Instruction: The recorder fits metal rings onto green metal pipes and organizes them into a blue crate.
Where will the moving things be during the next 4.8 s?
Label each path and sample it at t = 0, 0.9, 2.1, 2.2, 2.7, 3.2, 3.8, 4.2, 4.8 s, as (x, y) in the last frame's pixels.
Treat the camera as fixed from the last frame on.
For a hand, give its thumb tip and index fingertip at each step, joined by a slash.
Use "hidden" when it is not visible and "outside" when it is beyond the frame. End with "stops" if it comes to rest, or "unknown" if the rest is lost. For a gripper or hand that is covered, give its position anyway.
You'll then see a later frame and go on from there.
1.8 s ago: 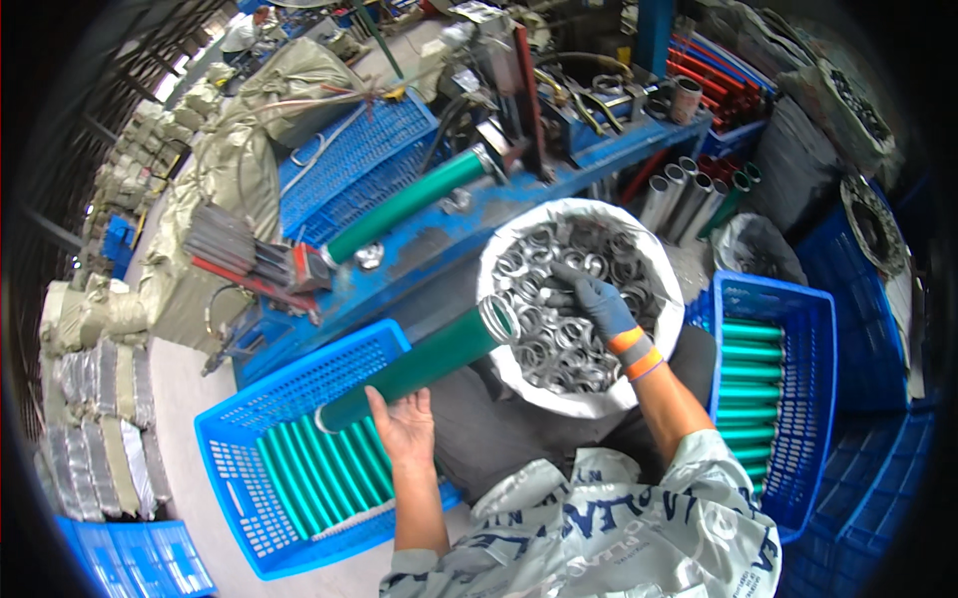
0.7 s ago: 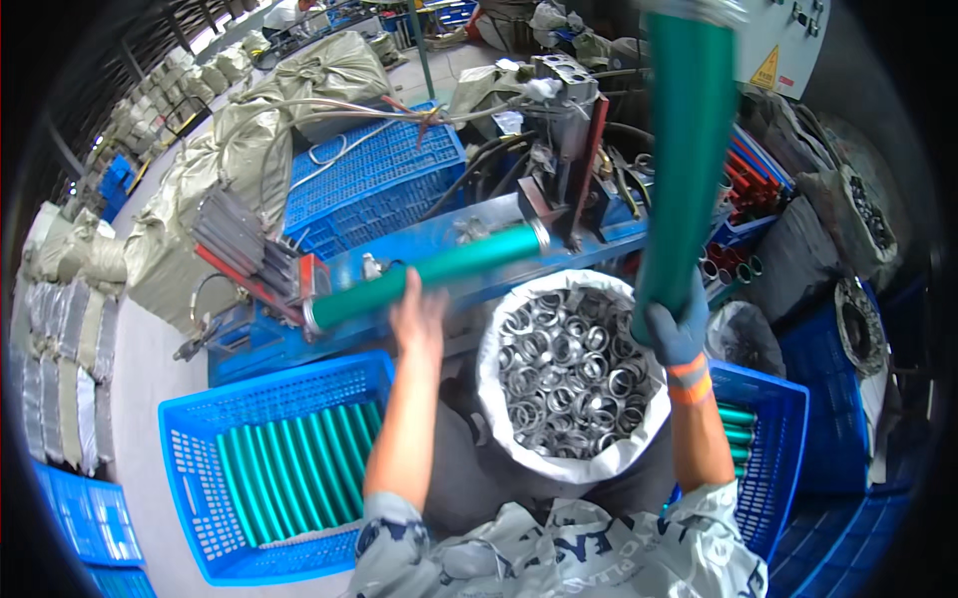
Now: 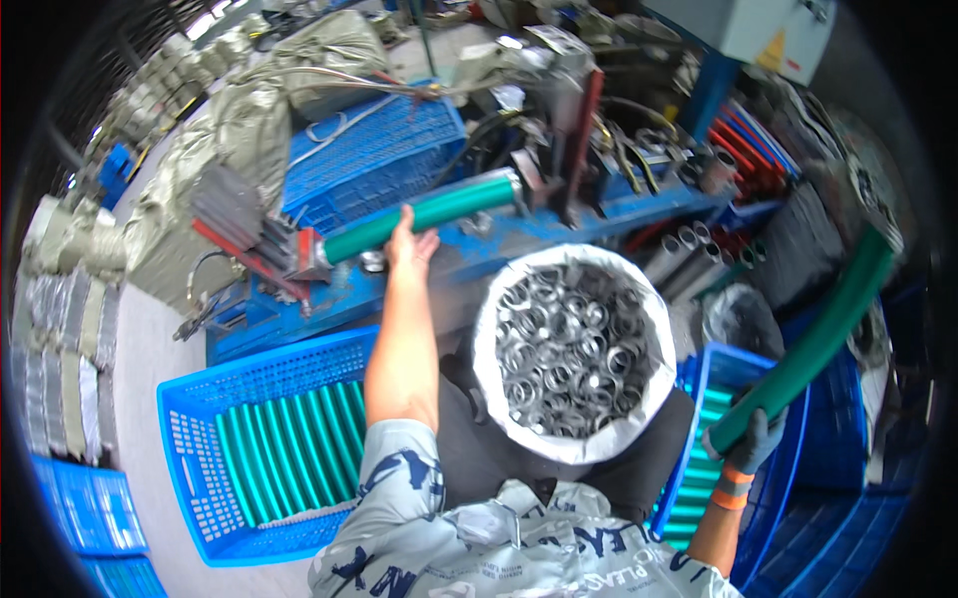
green metal pipe: (820, 347) (738, 395) (747, 398) (742, 394) (743, 400) hidden hidden hidden hidden
green metal pipe: hidden hidden hidden hidden hidden hidden (371, 435) (376, 426) (324, 423)
left hand: (410, 208)/(417, 218) (387, 349)/(378, 342) (375, 389)/(371, 387) (375, 390)/(370, 387) (378, 390)/(375, 388) (369, 435)/(362, 435) (391, 459)/(378, 462) (404, 459)/(392, 461) (351, 443)/(337, 431)
right hand: (759, 410)/(769, 385) (713, 388)/(699, 401) (708, 406)/(714, 380) (696, 403)/(704, 374) (685, 410)/(696, 381) (720, 359)/(723, 347) (544, 394)/(542, 357) (551, 376)/(555, 356) (573, 374)/(579, 352)

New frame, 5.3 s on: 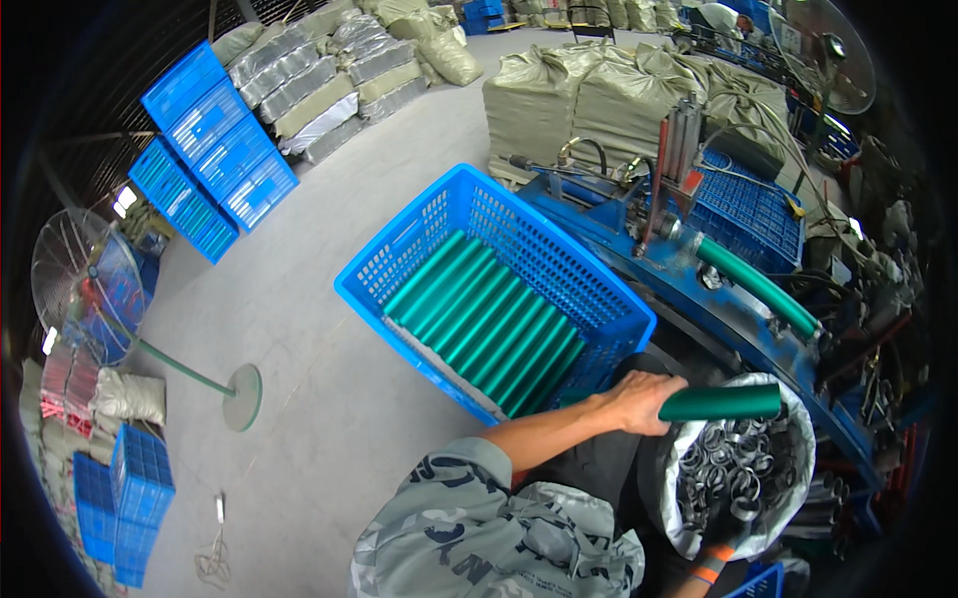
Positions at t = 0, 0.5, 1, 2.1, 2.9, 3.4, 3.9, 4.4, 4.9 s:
green metal pipe: (681, 404) (668, 405) (677, 431) (662, 388) (653, 408) (661, 411) (684, 398) (740, 464) (686, 456)
silver threaded metal ring: hidden (752, 511) (740, 519) (729, 487) (727, 494) (728, 485) hidden hidden hidden
left hand: (667, 419)/(682, 390) (658, 428)/(681, 393) (664, 436)/(697, 414) (686, 411)/(688, 377) (669, 401)/(674, 401) (663, 399)/(668, 395) (686, 411)/(691, 377) (534, 413)/(533, 413) (534, 428)/(533, 431)
right hand: (752, 508)/(753, 487) (765, 499)/(749, 463) (745, 502)/(757, 473) (738, 500)/(727, 482) (720, 503)/(750, 478) (721, 494)/(739, 473) (753, 492)/(749, 473) (756, 503)/(748, 493) (745, 488)/(731, 479)

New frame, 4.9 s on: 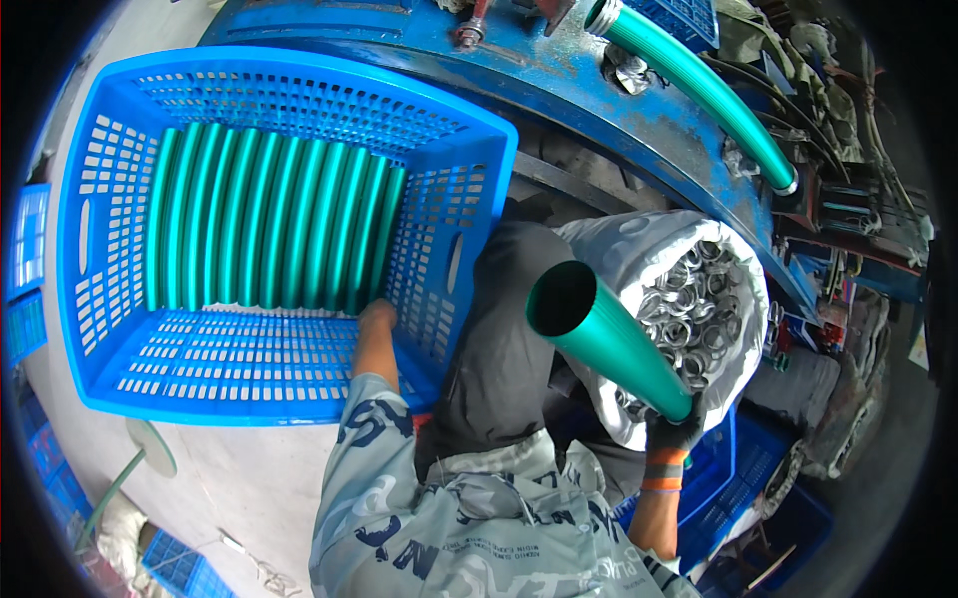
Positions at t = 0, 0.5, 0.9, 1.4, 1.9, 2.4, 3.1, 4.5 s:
green metal pipe: (617, 347) (615, 330) (690, 324) (743, 369) (715, 365) (688, 379) (711, 499) (712, 489)
silver threaded metal ring: hidden hidden (433, 240) outside (715, 584) (697, 415) (670, 460) (722, 434)
left hand: (386, 314)/(387, 314) (393, 302)/(381, 298) (441, 266)/(456, 248) unknown
right hand: (705, 396)/(682, 373) (705, 390)/(684, 369) (721, 400)/(713, 389) (716, 429)/(709, 418) (715, 435)/(708, 413) (718, 441)/(711, 414) (713, 472)/(712, 446) (680, 427)/(658, 425)

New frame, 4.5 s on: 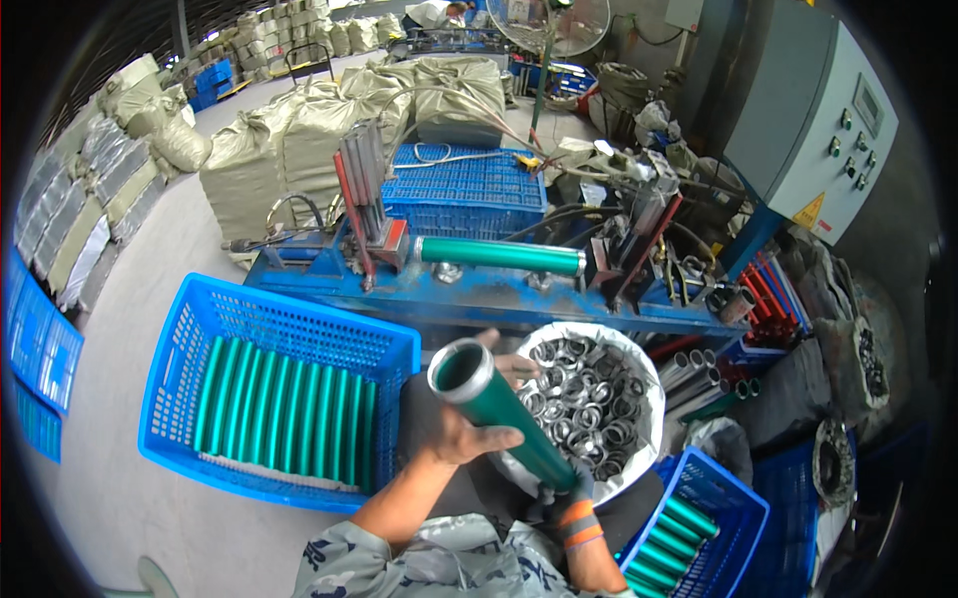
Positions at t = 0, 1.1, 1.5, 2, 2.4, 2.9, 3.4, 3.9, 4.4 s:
green metal pipe: (500, 254) (523, 199) (744, 398) (747, 425) (776, 503) (685, 555) (681, 515) hidden hidden
green metal pipe: (512, 422) (417, 329) (500, 246) (489, 249) (499, 252) stops
silver threaded metal ring: (460, 369) (314, 334) (408, 233) (402, 241) hidden hidden hidden (416, 250) (416, 250)
silver threaded metal ring: hidden (520, 312) (585, 256) (573, 256) hidden hidden hidden (580, 263) (580, 263)
left hand: (518, 440)/(495, 337) (407, 329)/(417, 327) (502, 239)/(494, 246) (490, 237)/(485, 251) (498, 245)/(500, 250) (507, 286)/(497, 284) (401, 364)/(398, 366) (362, 464)/(353, 464) (286, 423)/(267, 416)
right hand: (578, 455)/(557, 460) (565, 273)/(580, 246) (686, 445)/(690, 427) (707, 468)/(701, 453) (731, 523)/(733, 518) (674, 543)/(657, 553) (669, 508)/(656, 520) (618, 438)/(625, 421) (598, 428)/(617, 408)

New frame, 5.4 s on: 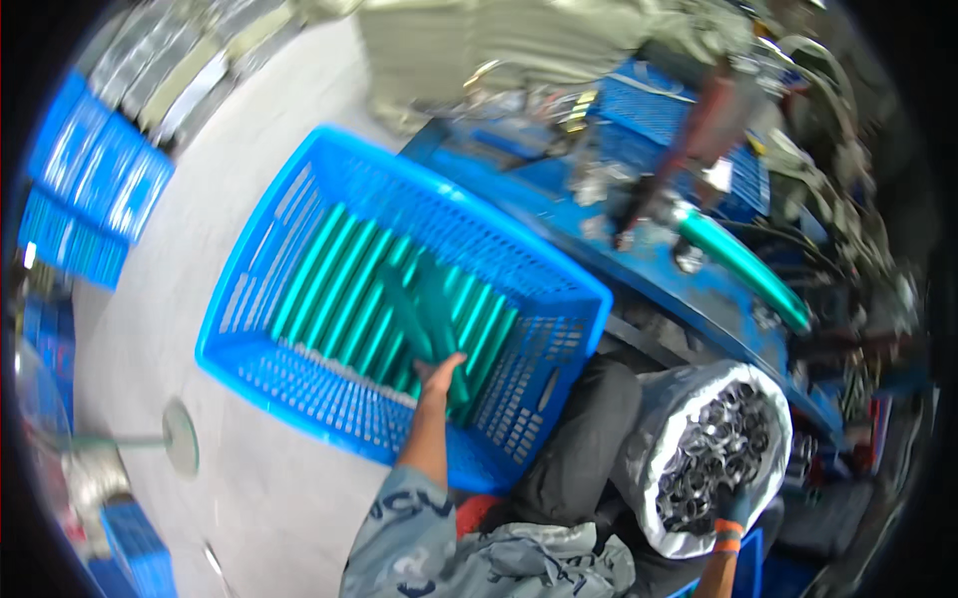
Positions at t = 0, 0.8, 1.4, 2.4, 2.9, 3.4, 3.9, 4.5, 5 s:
green metal pipe: (407, 318) (769, 519) (809, 563) (789, 585) (786, 582) (780, 580) (789, 571) (772, 552) (767, 560)
green metal pipe: (440, 323) (677, 464) (672, 456) stops
silver threaded metal ring: hidden (751, 571) (780, 554) (766, 544) (763, 548) (755, 516) (883, 447) (701, 493) (698, 477)
silver threaded metal ring: hidden (752, 585) (763, 585) (755, 568) (751, 570) (760, 540) (745, 537) (738, 535) (747, 549)
silver threaded metal ring: hidden (749, 594) (758, 591) (748, 582) (748, 583) (750, 554) (734, 561) (723, 573) (730, 581)
left hand: (467, 353)/(425, 345) (662, 501)/(700, 437) (721, 515)/(751, 480) (693, 528)/(732, 505) (686, 524)/(725, 498) (684, 531)/(718, 496) (750, 526)/(759, 466) (710, 494)/(720, 470) (700, 494)/(710, 477)
right hand: (729, 492)/(741, 482) (762, 569)/(763, 542) (783, 582)/(792, 528) (759, 561)/(784, 522) (749, 566)/(779, 527) (762, 538)/(765, 526) (744, 542)/(745, 521) (738, 548)/(743, 529) (741, 571)/(759, 523)

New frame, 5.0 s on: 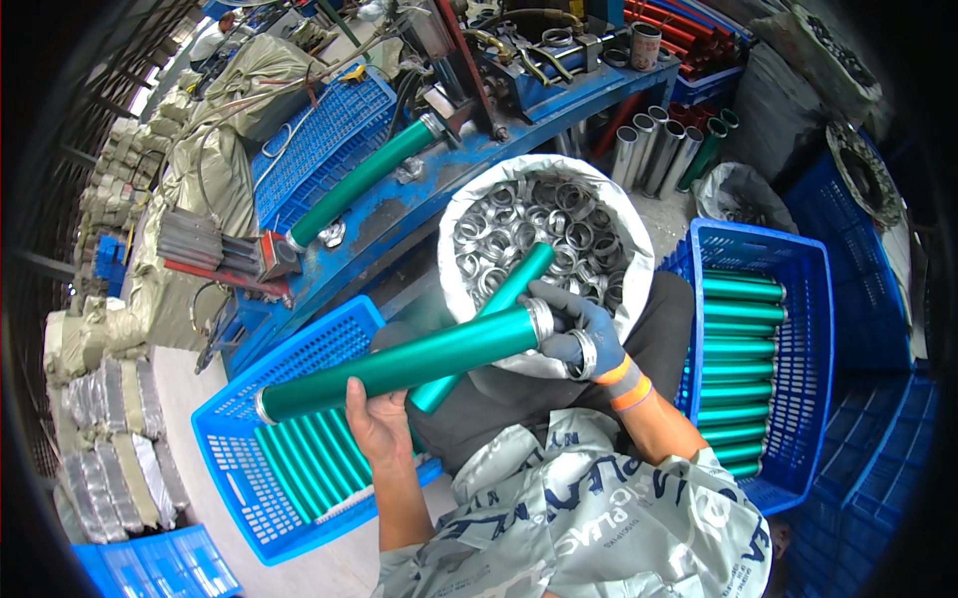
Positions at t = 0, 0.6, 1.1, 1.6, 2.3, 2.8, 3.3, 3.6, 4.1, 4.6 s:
green metal pipe: (359, 179) (359, 179) (329, 178) (260, 180) (665, 157) (800, 298) (758, 348) (745, 346) (742, 335) (742, 335)
green metal pipe: (404, 365) (391, 339) (336, 335) (339, 336) (350, 185) (337, 189) (360, 176) stops
green metal pipe: (485, 324) (485, 324) (485, 324) (485, 324) (485, 324) (485, 324) (485, 324) (504, 298) (435, 317) (423, 359)
silver threaded metal ring: (292, 241) (292, 241) (255, 239) (161, 208) outside (796, 256) (813, 347) hidden hidden hidden
silver threaded metal ring: (434, 126) (434, 126) (412, 118) (488, 184) (645, 354) (676, 349) (689, 347) hidden hidden hidden
silver threaded metal ring: (263, 407) (290, 390) (261, 404) (268, 400) (276, 249) hidden hidden hidden (290, 241) (290, 241)
silver threaded metal ring: (539, 321) (480, 289) (396, 259) (396, 265) (425, 127) hidden hidden hidden (432, 126) (432, 126)
silver threaded metal ring: (582, 354) (568, 310) hidden hidden hidden hidden hidden hidden hidden hidden
left hand: (350, 383)/(362, 361) (335, 366)/(352, 346) (309, 366)/(321, 347) (326, 350)/(332, 341) (337, 184)/(352, 188) (340, 190)/(358, 194) (494, 276)/(477, 253) (539, 324)/(524, 280) (452, 351)/(427, 311) (424, 386)/(399, 348)
right hand: (548, 347)/(534, 287) (543, 307)/(533, 286) (391, 178)/(381, 146) (354, 177)/(344, 144) (668, 279)/(647, 238) (768, 330)/(774, 323) (730, 338)/(717, 355) (733, 335)/(736, 343) (536, 329)/(533, 296) (514, 310)/(515, 303)

